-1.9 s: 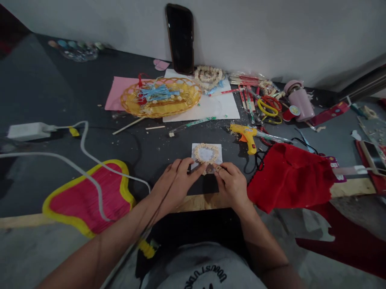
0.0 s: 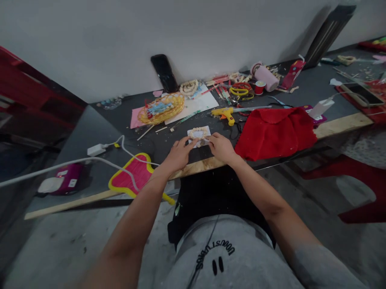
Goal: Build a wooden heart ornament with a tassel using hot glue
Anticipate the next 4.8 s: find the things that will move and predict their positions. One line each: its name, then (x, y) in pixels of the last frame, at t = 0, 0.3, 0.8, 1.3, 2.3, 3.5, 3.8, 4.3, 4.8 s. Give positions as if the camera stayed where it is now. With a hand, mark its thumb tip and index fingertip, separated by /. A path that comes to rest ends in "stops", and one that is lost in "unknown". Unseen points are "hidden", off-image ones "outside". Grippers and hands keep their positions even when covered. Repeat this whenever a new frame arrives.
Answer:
left hand: (186, 151)/(197, 140) (186, 151)/(196, 141) (188, 151)/(193, 141) (194, 148)/(195, 146) (191, 143)/(195, 142) (194, 153)/(197, 144) stops
right hand: (210, 142)/(206, 139) (203, 137)/(199, 133) (206, 133)/(204, 133) (204, 141)/(201, 141) (202, 139)/(201, 141) (203, 148)/(202, 143) stops

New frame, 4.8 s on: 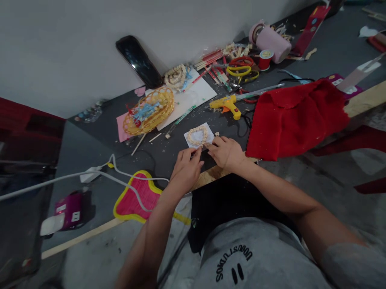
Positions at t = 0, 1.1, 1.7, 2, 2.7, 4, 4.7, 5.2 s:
left hand: (201, 162)/(201, 148) (201, 162)/(201, 147) (201, 161)/(201, 147) (201, 162)/(201, 147) (201, 162)/(201, 148) (188, 152)/(197, 142) (189, 153)/(201, 143) (191, 153)/(200, 144)
right hand: (209, 152)/(205, 144) (209, 152)/(205, 143) (210, 151)/(205, 144) (210, 151)/(205, 145) (210, 151)/(205, 145) (210, 143)/(207, 141) (206, 146)/(207, 147) (206, 145)/(207, 146)

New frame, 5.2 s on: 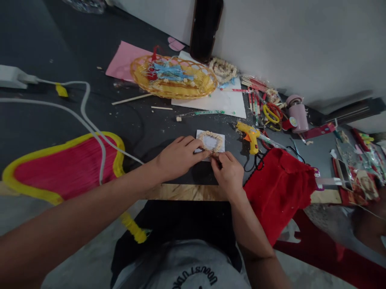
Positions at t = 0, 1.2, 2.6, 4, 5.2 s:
left hand: (194, 156)/(207, 153) (192, 155)/(208, 153) (193, 156)/(206, 154) (197, 163)/(203, 163) (200, 162)/(205, 163)
right hand: (213, 158)/(213, 160) (216, 158)/(214, 158) (216, 157)/(214, 160) (212, 153)/(209, 155) (214, 152)/(212, 151)

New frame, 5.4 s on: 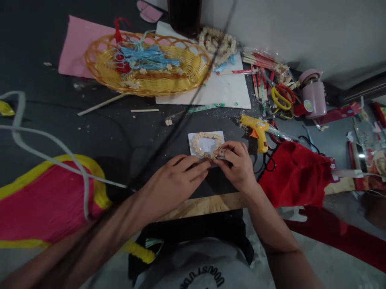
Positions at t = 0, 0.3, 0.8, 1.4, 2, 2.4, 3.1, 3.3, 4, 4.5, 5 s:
left hand: (198, 174)/(209, 173) (192, 175)/(207, 172) (183, 175)/(205, 172) (182, 174)/(205, 171) (183, 175)/(205, 170) (181, 175)/(204, 170) (182, 175)/(205, 170) (181, 176)/(205, 170) (185, 176)/(206, 170) (203, 179)/(209, 167) (202, 178)/(208, 165)

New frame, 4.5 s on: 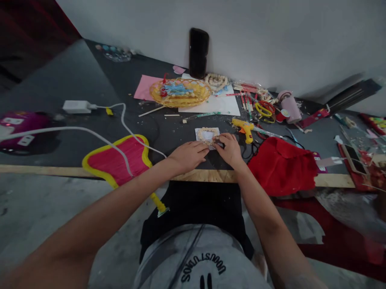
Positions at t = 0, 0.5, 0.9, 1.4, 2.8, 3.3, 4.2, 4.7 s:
right hand: (214, 143)/(213, 140) (214, 143)/(212, 140) (214, 144)/(213, 139) (215, 144)/(214, 138) (215, 154)/(214, 147) stops

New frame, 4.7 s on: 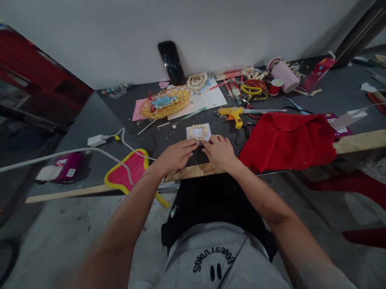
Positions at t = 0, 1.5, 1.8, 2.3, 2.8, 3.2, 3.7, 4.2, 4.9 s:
right hand: (204, 150)/(202, 142) (203, 150)/(202, 142) (203, 150)/(202, 142) (203, 150)/(202, 142) (203, 150)/(202, 142) (204, 137)/(200, 137) stops

